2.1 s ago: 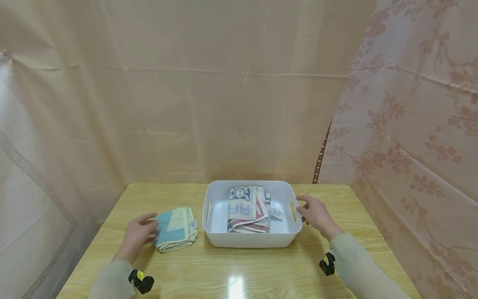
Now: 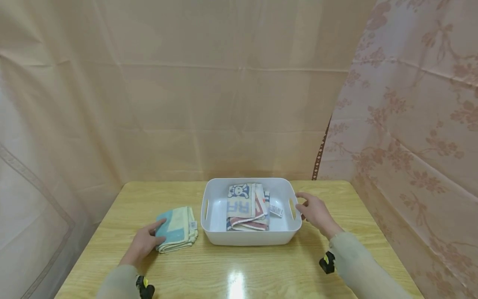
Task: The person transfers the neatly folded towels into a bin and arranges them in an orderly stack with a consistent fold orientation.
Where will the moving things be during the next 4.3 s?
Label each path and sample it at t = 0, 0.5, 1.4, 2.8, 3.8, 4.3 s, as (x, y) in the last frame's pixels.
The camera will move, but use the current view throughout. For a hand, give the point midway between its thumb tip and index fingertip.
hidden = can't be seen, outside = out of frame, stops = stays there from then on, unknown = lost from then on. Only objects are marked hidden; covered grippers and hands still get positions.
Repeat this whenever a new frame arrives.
blue and pale yellow towel: (176, 228) (177, 229) (179, 234) (195, 257) (226, 249) (232, 245)
left hand: (166, 227) (167, 229) (170, 230) (196, 244) (218, 236) (224, 234)
right hand: (297, 201) (297, 200) (297, 200) (282, 201) (268, 205) (263, 208)

